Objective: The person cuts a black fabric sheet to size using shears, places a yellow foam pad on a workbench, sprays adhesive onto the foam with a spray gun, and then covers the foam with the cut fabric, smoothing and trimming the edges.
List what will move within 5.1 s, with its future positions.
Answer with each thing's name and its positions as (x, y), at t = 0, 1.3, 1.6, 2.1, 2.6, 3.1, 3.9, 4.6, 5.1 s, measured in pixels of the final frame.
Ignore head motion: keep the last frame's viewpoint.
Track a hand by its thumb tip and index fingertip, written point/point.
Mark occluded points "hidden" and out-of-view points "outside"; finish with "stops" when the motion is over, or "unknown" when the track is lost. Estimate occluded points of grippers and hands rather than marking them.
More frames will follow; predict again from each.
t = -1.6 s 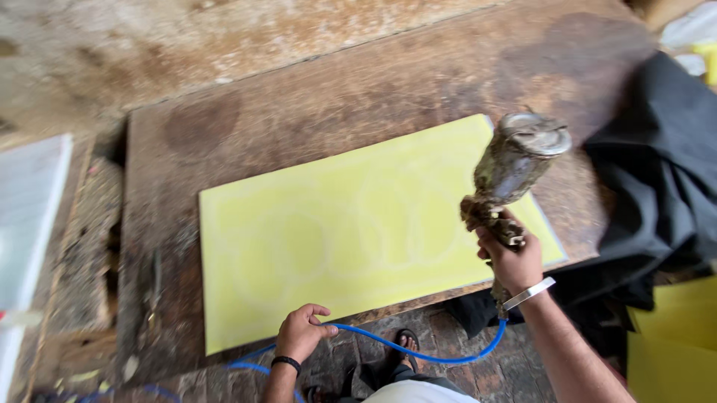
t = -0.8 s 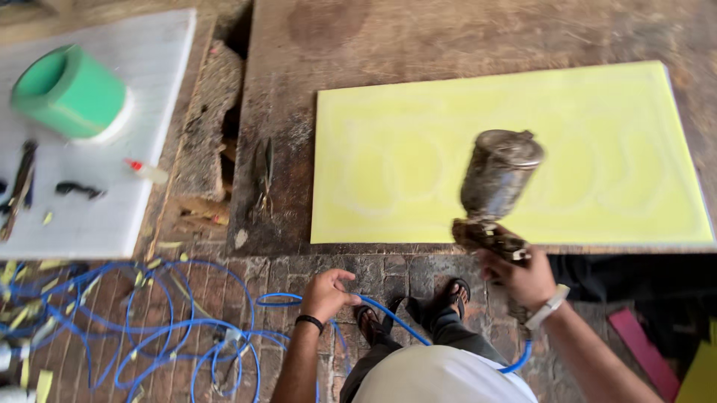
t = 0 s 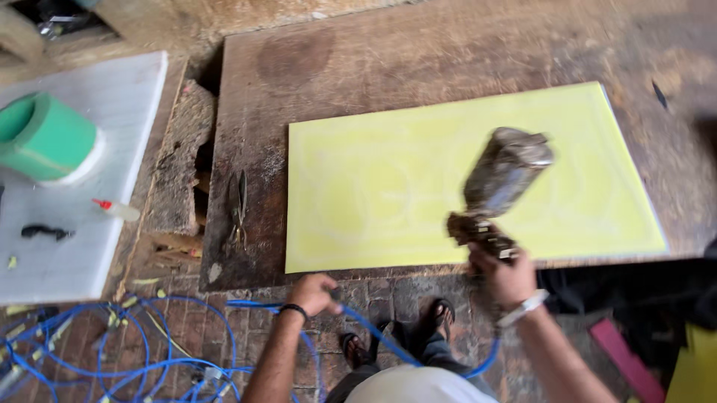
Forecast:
metal spray gun: (495, 196) (186, 199) (192, 198) (189, 191) (199, 172) stops
black fabric sheet: (627, 285) (627, 285) (627, 285) (627, 285) (627, 285) (627, 285) outside (633, 261) (600, 350)
blue air hose: (370, 330) (160, 368) stops
left hand: (339, 313)/(334, 287) (212, 259)/(214, 253) (216, 252)/(218, 250) (212, 253)/(207, 245) (360, 230)/(362, 217) (559, 228)/(563, 221) outside (615, 367)/(599, 361) (617, 402)/(612, 398)
right hand: (475, 248)/(480, 228) (248, 259)/(253, 243) (247, 251)/(251, 238) (308, 254)/(313, 246) (470, 298)/(471, 288) (690, 324)/(686, 314) outside outside outside

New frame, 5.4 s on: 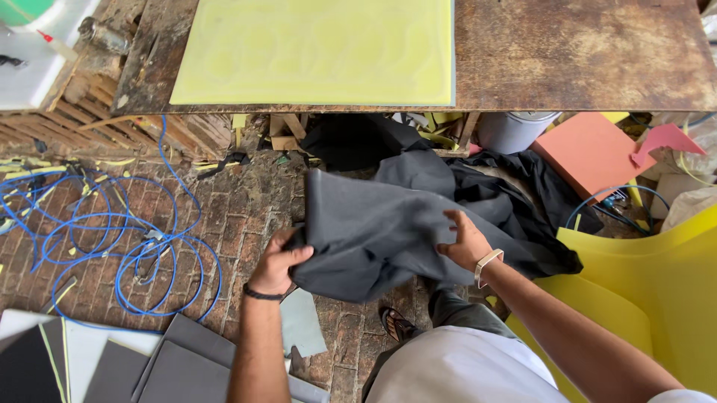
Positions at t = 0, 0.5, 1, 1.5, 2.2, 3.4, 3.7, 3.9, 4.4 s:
black fabric sheet: (392, 235) (339, 261) (372, 247) (506, 228) (602, 266) (532, 159) (480, 119) (475, 112) (410, 160)
left hand: (310, 250)/(316, 238) (109, 322)/(105, 290) (276, 284)/(282, 277) (407, 223)/(420, 180) (493, 211)/(492, 206) (357, 183)/(351, 187) (279, 78)/(275, 79) (296, 124)/(274, 114) (180, 194)/(168, 192)
right hand: (434, 251)/(438, 213) (424, 307)/(416, 292) (372, 321)/(363, 263) (563, 235)/(552, 244) (667, 263)/(663, 284) outside outside/(670, 11) outside (630, 32)/(612, 53)

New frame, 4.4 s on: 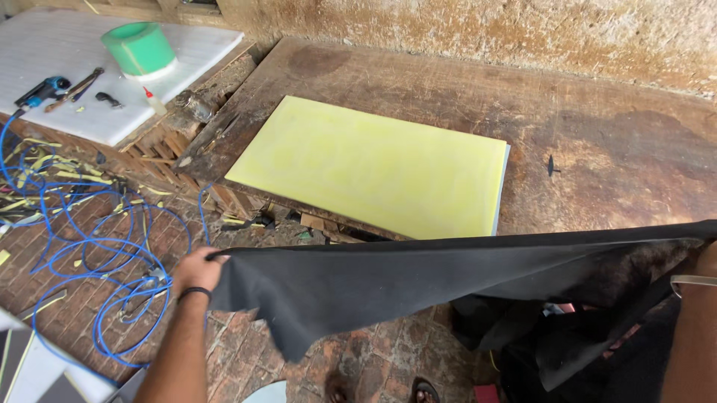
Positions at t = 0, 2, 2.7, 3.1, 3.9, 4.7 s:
black fabric sheet: (459, 274) (366, 164) (344, 148) (336, 143) (326, 144) (411, 183)
left hand: (227, 253)/(217, 247) (265, 80)/(256, 76) (260, 86)/(256, 86) (239, 121)/(234, 129) (204, 142)/(206, 147) (264, 155)/(262, 134)

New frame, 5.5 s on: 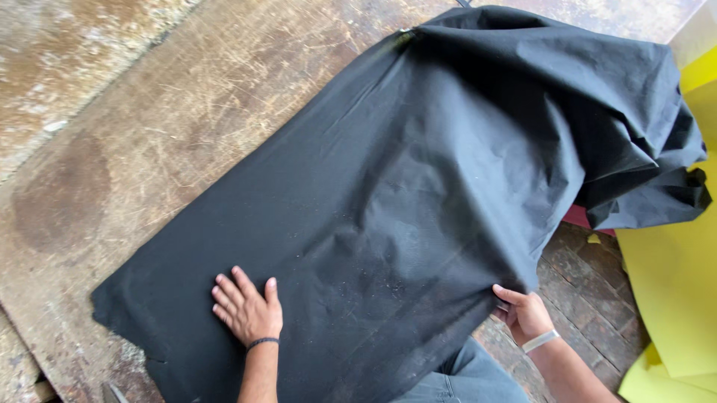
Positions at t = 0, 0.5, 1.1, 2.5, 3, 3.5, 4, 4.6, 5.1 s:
black fabric sheet: (409, 207) (429, 199) (444, 188) (409, 178) (370, 199) (388, 176) (384, 172) (420, 177) (377, 191)
left hand: (278, 280)/(238, 267) (351, 231)/(329, 209) (457, 184)/(427, 161) (408, 132)/(381, 110) (409, 133)/(379, 113) (391, 82)/(376, 60) (390, 72)/(371, 49) (396, 75)/(373, 54) (474, 194)/(449, 164)
right hand: (499, 286)/(497, 275) (589, 192)/(577, 180) (633, 148)/(611, 144) (436, 92)/(431, 61) (454, 61)/(449, 55) (420, 60)/(407, 40) (388, 48)/(385, 20) (482, 148)/(505, 112) (476, 149)/(497, 113)

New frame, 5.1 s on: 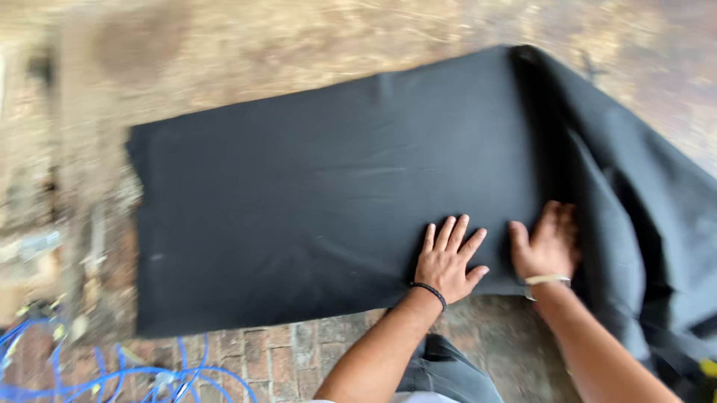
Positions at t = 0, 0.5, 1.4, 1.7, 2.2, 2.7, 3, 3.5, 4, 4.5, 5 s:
left hand: (479, 267)/(473, 225) (239, 296)/(205, 282) (194, 169)/(177, 150) (214, 163)/(186, 146) (440, 201)/(427, 160) (430, 197)/(418, 160) (436, 278)/(426, 237) (234, 315)/(204, 292) (206, 313)/(175, 287) (184, 261)/(157, 232) (141, 307)/(119, 281)
right hand: (511, 225)/(555, 203) (308, 294)/(310, 252) (207, 183)/(213, 149) (343, 144)/(358, 106) (470, 97)/(503, 65) (506, 206)/(548, 179) (468, 265)/(485, 234) (266, 361)/(262, 314) (190, 290)/(190, 254) (133, 191)/(137, 161) (155, 265)/(154, 234)

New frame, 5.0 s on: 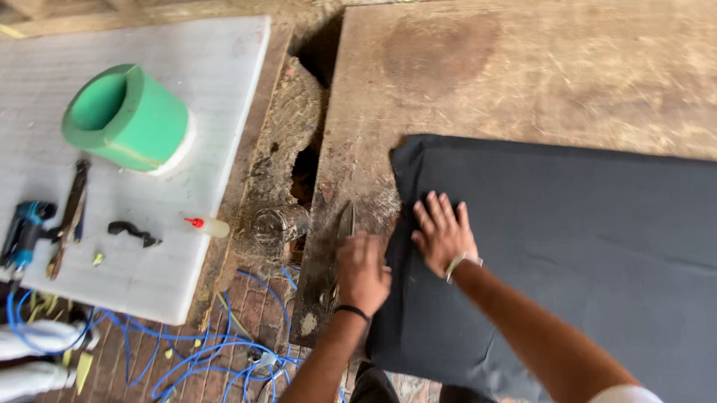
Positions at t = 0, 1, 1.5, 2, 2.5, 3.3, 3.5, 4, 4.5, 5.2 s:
large metal shears: (345, 229) (381, 363) (441, 402) outside outside (427, 361) (426, 329) (427, 267) (415, 247) (410, 177)
left hand: (385, 265)/(372, 234) (403, 372)/(396, 366) outside/(447, 402) (427, 365)/(421, 361) (422, 361)/(421, 358) (412, 365)/(411, 361) (413, 365)/(411, 358) (413, 352)/(408, 345) (395, 209)/(393, 215) (391, 209)/(386, 213)
right hand: (413, 231)/(417, 199) outside outside outside outside (415, 388)/outside (414, 353)/(415, 372) (414, 285)/(417, 307) (407, 270)/(408, 292) (396, 194)/(398, 217)

